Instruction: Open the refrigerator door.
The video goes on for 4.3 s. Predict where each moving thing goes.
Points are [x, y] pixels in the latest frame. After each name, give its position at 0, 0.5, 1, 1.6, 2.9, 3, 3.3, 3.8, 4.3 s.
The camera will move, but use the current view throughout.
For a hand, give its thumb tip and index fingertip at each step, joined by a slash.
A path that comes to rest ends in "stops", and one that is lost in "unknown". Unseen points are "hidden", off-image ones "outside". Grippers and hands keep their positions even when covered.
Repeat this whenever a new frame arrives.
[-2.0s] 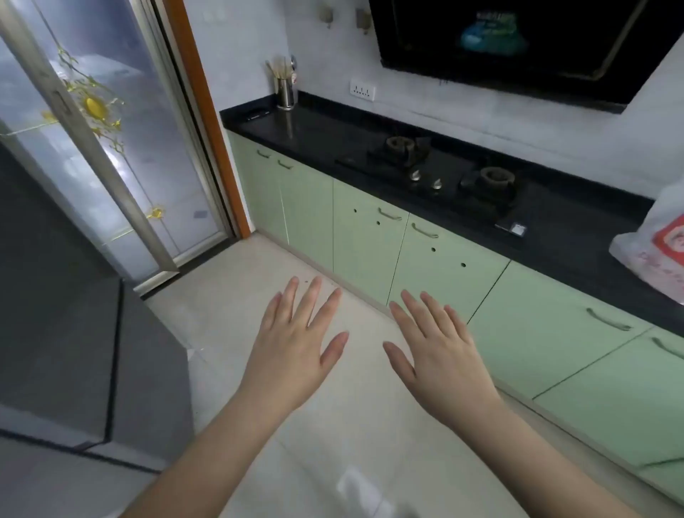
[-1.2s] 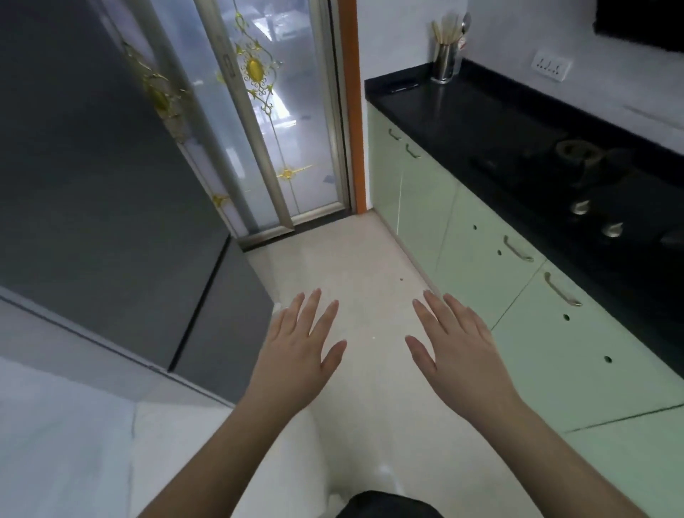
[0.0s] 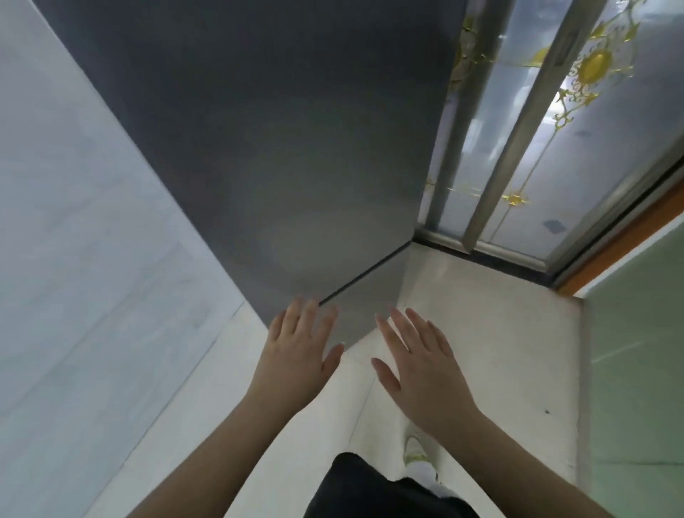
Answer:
grey upper refrigerator door: [283, 133] [283, 133] [283, 133] [283, 133] [286, 8] [294, 8] outside [348, 51] [426, 98]
left hand: [339, 344]/[328, 311] [283, 311]/[258, 287] [232, 310]/[196, 285] [205, 221]/[153, 201] [217, 221]/[185, 217] [226, 229]/[192, 225] [272, 259]/[237, 254] [303, 335]/[280, 309] [358, 362]/[346, 318]
right hand: [376, 360]/[385, 321] [329, 298]/[319, 265] [258, 274]/[234, 237] [154, 147]/[83, 109] [158, 143]/[168, 153] [160, 141]/[175, 161] [209, 187]/[217, 186] [324, 327]/[294, 300] [414, 361]/[382, 314]

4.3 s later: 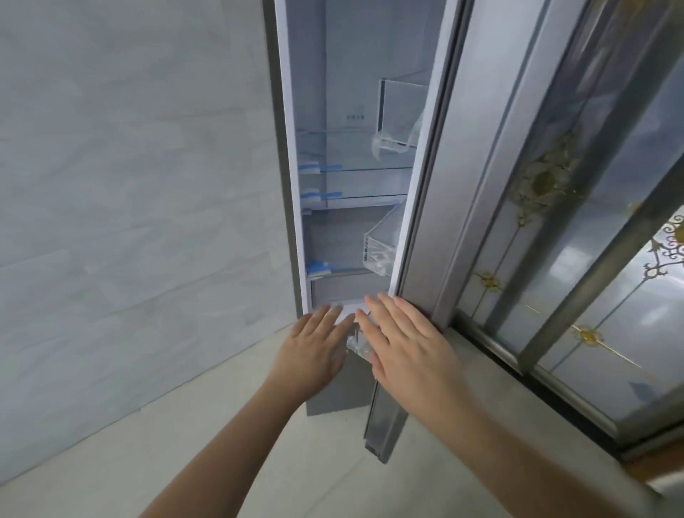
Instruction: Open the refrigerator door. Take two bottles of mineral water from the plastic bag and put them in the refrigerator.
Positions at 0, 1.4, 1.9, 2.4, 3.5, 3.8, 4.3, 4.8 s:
grey upper refrigerator door: [460, 192] [589, 228] [640, 221] stops
left hand: [344, 352]/[348, 315] [504, 408]/[530, 382] [473, 338]/[501, 316] [494, 329]/[518, 301] [494, 325]/[521, 299] [465, 316]/[487, 303] [476, 369]/[510, 365] outside
right hand: [377, 353]/[368, 310] [583, 449]/[596, 416] [542, 410]/[576, 384] [558, 398]/[599, 377] [563, 378]/[606, 368] [514, 350]/[553, 370] [490, 422]/[539, 456] outside

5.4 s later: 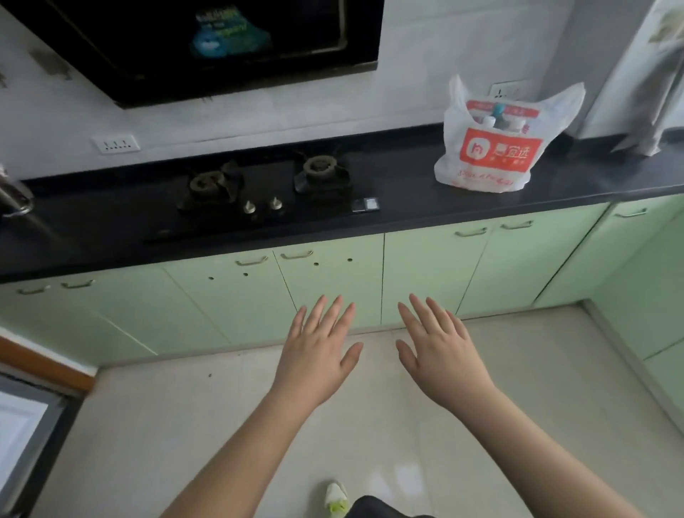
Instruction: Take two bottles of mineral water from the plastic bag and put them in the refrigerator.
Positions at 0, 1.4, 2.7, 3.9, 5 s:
white and red plastic bag: [497, 144] [497, 144] [497, 144] [485, 168] [484, 169]
left hand: [358, 342]/[349, 307] [475, 189]/[473, 172] [486, 124]/[487, 104] [459, 180]/[455, 175] [459, 156]/[465, 138]
right hand: [402, 341]/[407, 312] [519, 190]/[529, 185] [505, 130]/[523, 113] [515, 178]/[523, 173] [524, 155]/[519, 141]

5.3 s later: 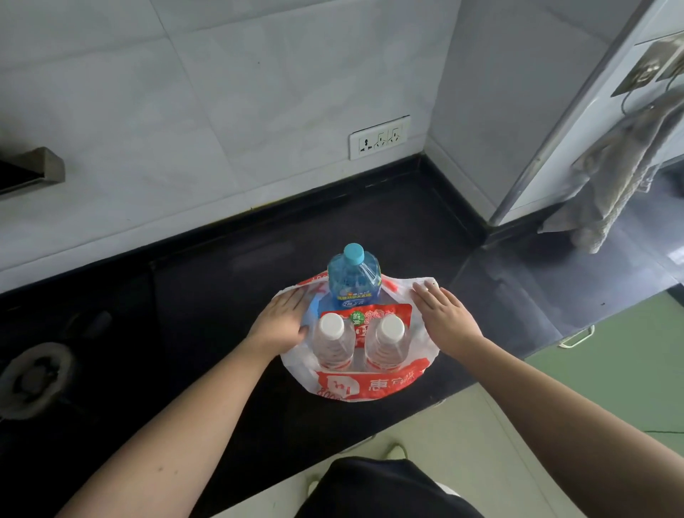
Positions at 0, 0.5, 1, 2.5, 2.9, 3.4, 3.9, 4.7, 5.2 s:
clear water bottle with white cap: [333, 342] [333, 342] [333, 342] [333, 350] [332, 353] [282, 361] [182, 437] outside outside
clear water bottle with white cap: [387, 342] [387, 342] [387, 342] [387, 353] [393, 350] [436, 358] [393, 407] [270, 487] outside
left hand: [311, 323]/[315, 285] [304, 349]/[304, 316] [321, 327]/[322, 306] [365, 362]/[335, 329] [359, 366]/[336, 337] [326, 366]/[301, 321] [258, 423]/[270, 339] outside/[191, 423] outside
right hand: [424, 318]/[412, 287] [433, 371]/[421, 337] [407, 324]/[408, 291] [358, 362]/[384, 324] [366, 363]/[389, 327] [403, 371]/[428, 327] [401, 394]/[389, 343] [252, 503]/[290, 414] outside/[325, 463]

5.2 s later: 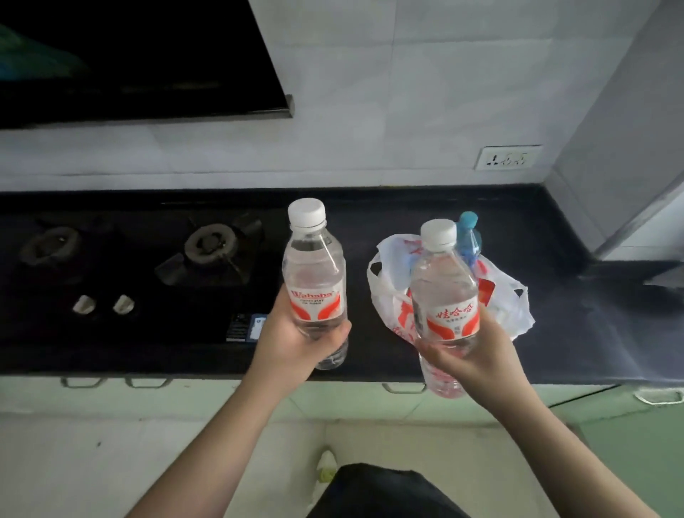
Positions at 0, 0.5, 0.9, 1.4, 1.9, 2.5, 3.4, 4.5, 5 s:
clear water bottle with white cap: [316, 288] [225, 418] outside hidden hidden hidden hidden hidden hidden
clear water bottle with white cap: [445, 308] [363, 372] outside outside hidden hidden hidden hidden hidden
left hand: [347, 326]/[327, 285] [277, 444]/[242, 413] outside unknown
right hand: [413, 345]/[431, 302] [349, 427]/[353, 367] outside/[145, 511] outside unknown

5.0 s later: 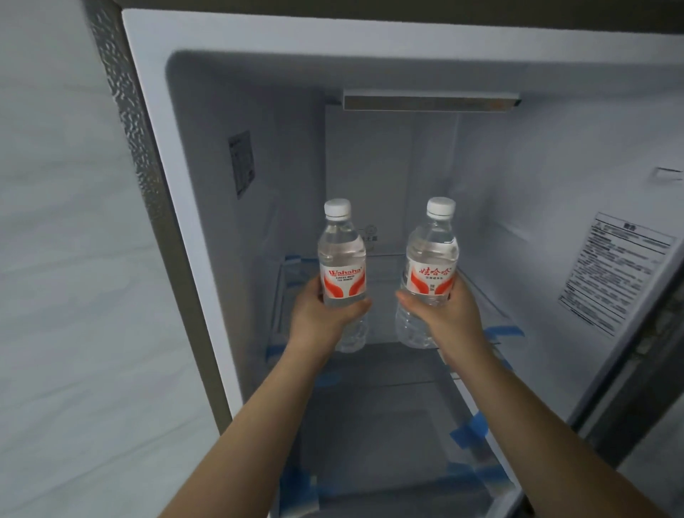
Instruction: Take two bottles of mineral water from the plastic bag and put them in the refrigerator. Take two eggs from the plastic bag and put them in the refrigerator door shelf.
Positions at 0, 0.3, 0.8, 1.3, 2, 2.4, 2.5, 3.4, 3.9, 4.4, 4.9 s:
clear water bottle with white cap: [343, 276] [348, 261] [348, 243] [347, 240] [347, 246] [347, 246] [347, 246] [347, 246] hidden hidden hidden
clear water bottle with white cap: [430, 273] [415, 259] [406, 241] [406, 238] [406, 242] [406, 242] [406, 242] [406, 242] hidden hidden hidden
left hand: [371, 301]/[345, 278] [372, 282]/[350, 266] [369, 264]/[350, 250] [362, 265]/[354, 257] [351, 355]/[344, 322] [372, 436]/[359, 399] [384, 472]/[365, 420] outside unknown
right hand: [396, 292]/[421, 269] [388, 278]/[406, 260] [382, 262]/[398, 245] [380, 272]/[394, 260] [402, 344]/[406, 321] [430, 439]/[428, 405] [439, 471]/[432, 433] outside unknown

